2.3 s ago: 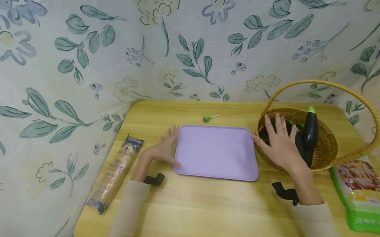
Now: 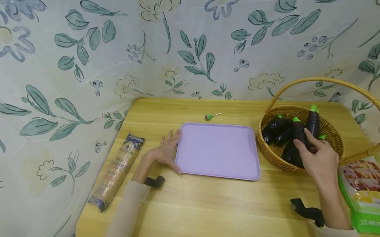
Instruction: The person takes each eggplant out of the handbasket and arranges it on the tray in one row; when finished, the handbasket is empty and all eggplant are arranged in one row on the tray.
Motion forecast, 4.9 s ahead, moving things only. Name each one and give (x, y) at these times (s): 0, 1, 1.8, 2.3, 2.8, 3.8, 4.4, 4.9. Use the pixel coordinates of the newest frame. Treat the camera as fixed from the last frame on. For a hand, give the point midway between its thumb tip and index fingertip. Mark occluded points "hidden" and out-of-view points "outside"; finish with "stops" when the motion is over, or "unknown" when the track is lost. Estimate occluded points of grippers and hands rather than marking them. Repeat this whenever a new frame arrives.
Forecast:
dark purple eggplant with green stem: (300, 134) (220, 140) (190, 145) (184, 147) stops
right hand: (306, 134) (221, 135) (192, 139) (187, 141) (187, 141) (187, 139) (207, 129) (267, 112)

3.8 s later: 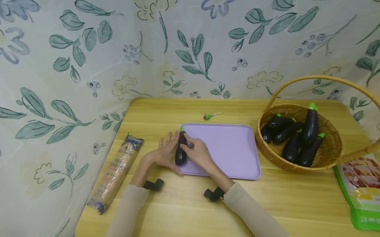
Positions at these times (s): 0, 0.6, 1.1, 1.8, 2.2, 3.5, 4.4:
dark purple eggplant with green stem: (311, 124) (311, 124) (311, 124) (311, 125) (311, 124) (310, 126) (249, 141)
right hand: (185, 139) (205, 129) (265, 111) (316, 105) (318, 113) (315, 118) (252, 135)

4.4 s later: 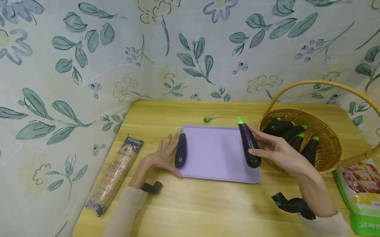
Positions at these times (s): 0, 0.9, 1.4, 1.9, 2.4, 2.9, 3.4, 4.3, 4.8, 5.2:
dark purple eggplant with green stem: (249, 144) (199, 149) (193, 149) stops
right hand: (253, 137) (201, 145) (195, 145) (194, 145) (194, 145) (197, 144) (249, 126) (286, 118) (285, 123) (283, 128)

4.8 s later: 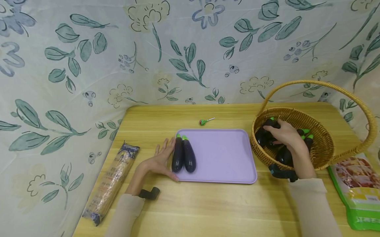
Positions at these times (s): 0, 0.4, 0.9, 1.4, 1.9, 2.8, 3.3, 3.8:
dark purple eggplant with green stem: (273, 131) (272, 132) (271, 132) (271, 133) (258, 136) (201, 150) (198, 152) (199, 153)
right hand: (277, 122) (275, 127) (275, 130) (275, 132) (265, 139) (203, 154) stops

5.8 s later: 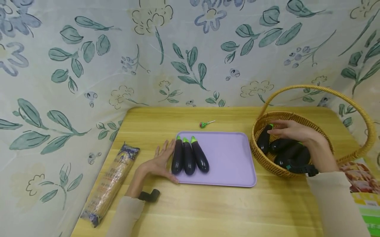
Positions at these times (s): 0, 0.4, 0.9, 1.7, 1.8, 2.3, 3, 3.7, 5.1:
dark purple eggplant with green stem: (264, 140) (263, 140) (261, 138) (260, 140) (261, 140) (268, 136) (252, 149) (216, 154) (209, 151)
right hand: (274, 127) (271, 130) (266, 133) (262, 135) (262, 136) (270, 130) (255, 143) (216, 150) (210, 148)

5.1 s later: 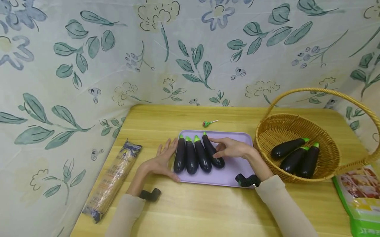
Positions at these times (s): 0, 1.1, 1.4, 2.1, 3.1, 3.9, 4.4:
dark purple eggplant with green stem: (287, 148) (287, 148) (287, 148) (287, 148) (287, 148) (293, 151) (279, 145)
right hand: (213, 148) (216, 150) (217, 149) (234, 142) (297, 138) (301, 140) (285, 139)

